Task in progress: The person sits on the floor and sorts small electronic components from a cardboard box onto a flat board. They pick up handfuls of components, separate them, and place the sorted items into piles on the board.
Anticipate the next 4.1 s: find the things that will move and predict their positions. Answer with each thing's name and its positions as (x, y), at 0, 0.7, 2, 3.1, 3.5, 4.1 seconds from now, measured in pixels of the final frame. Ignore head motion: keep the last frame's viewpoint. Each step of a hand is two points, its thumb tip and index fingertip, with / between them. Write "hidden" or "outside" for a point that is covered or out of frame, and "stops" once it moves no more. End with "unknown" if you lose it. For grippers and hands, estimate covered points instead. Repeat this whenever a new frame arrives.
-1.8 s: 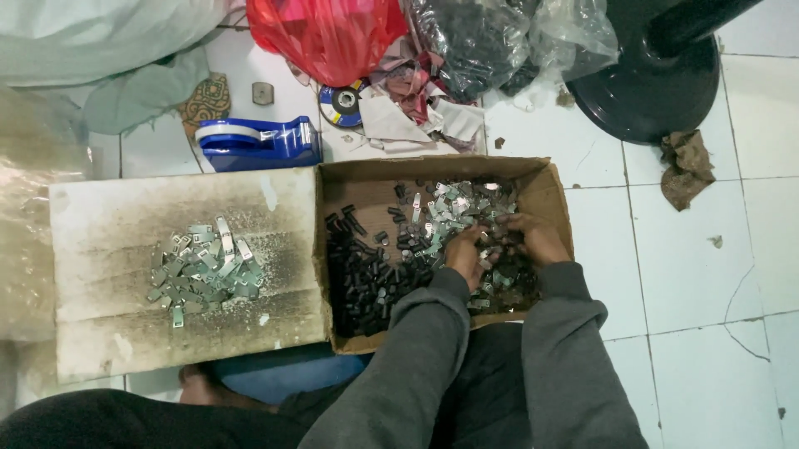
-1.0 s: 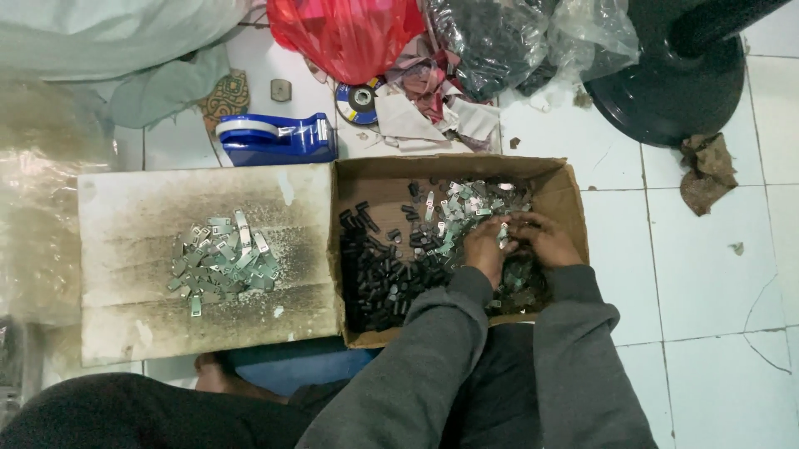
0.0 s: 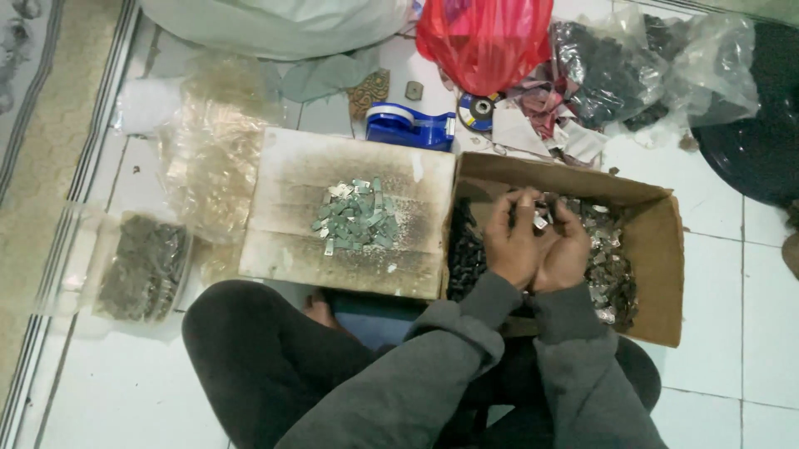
handful of small metal components: (542, 217) (393, 199) hidden hidden hidden hidden
left hand: (527, 199)/(537, 196) (377, 183)/(383, 173) (351, 197)/(342, 170) (582, 287)/(570, 250) (585, 301)/(570, 243) (588, 274)/(569, 244)
right hand: (560, 205)/(553, 200) (410, 186)/(401, 171) (351, 201)/(346, 180) (595, 237)/(602, 220) (571, 258)/(593, 212) (590, 257)/(588, 246)

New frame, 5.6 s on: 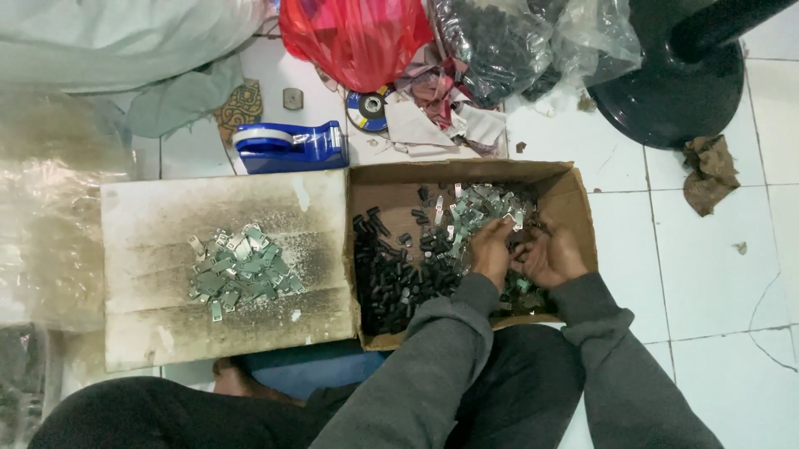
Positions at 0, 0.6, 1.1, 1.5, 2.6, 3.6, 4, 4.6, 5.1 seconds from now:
handful of small metal components: (521, 237) (512, 230) (503, 234) (416, 229) (251, 284) hidden hidden hidden hidden
small pile of silver metal components: (242, 267) (242, 267) (242, 267) (242, 267) (242, 267) (252, 253) (253, 250) (236, 266) (239, 265)
left hand: (511, 218)/(510, 215) (493, 209)/(486, 209) (493, 211)/(487, 209) (393, 211)/(402, 205) (213, 281)/(227, 243) (265, 272)/(225, 218) (265, 268)/(222, 218) (208, 265)/(182, 220) (330, 254)/(319, 218)
right hand: (542, 213)/(524, 227) (526, 219)/(525, 232) (510, 219)/(506, 225) (417, 205)/(412, 210) (289, 292)/(274, 237) (262, 269)/(219, 215) (234, 262)/(229, 233) (260, 217)/(228, 210) (387, 196)/(358, 197)

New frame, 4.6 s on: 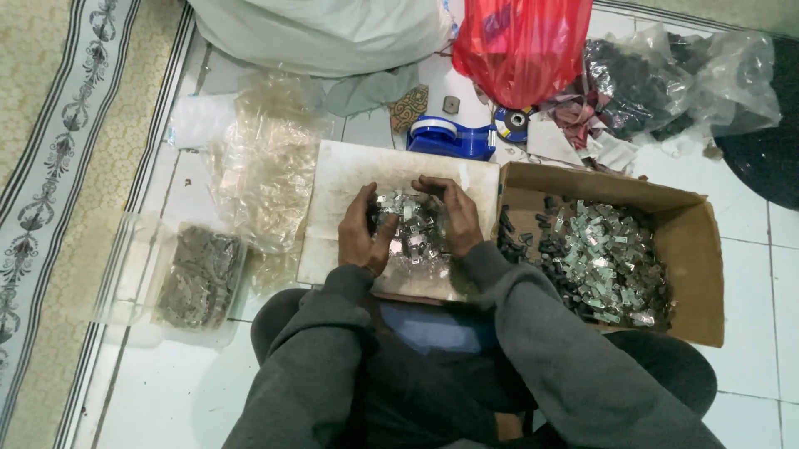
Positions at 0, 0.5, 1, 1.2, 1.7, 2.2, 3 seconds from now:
handful of small metal components: hidden hidden hidden hidden (603, 252) (608, 260) (622, 268)
left hand: (398, 216)/(375, 182) (514, 219)/(505, 193) (593, 275)/(589, 260) (592, 267)/(585, 250) (591, 245)/(579, 237) (595, 246)/(597, 248) (604, 256)/(612, 246)
right hand: (453, 186)/(421, 179) (550, 189)/(518, 189) (612, 260)/(634, 241) (601, 253)/(632, 220) (608, 258)/(607, 244) (624, 254)/(613, 244) (635, 247)/(622, 252)

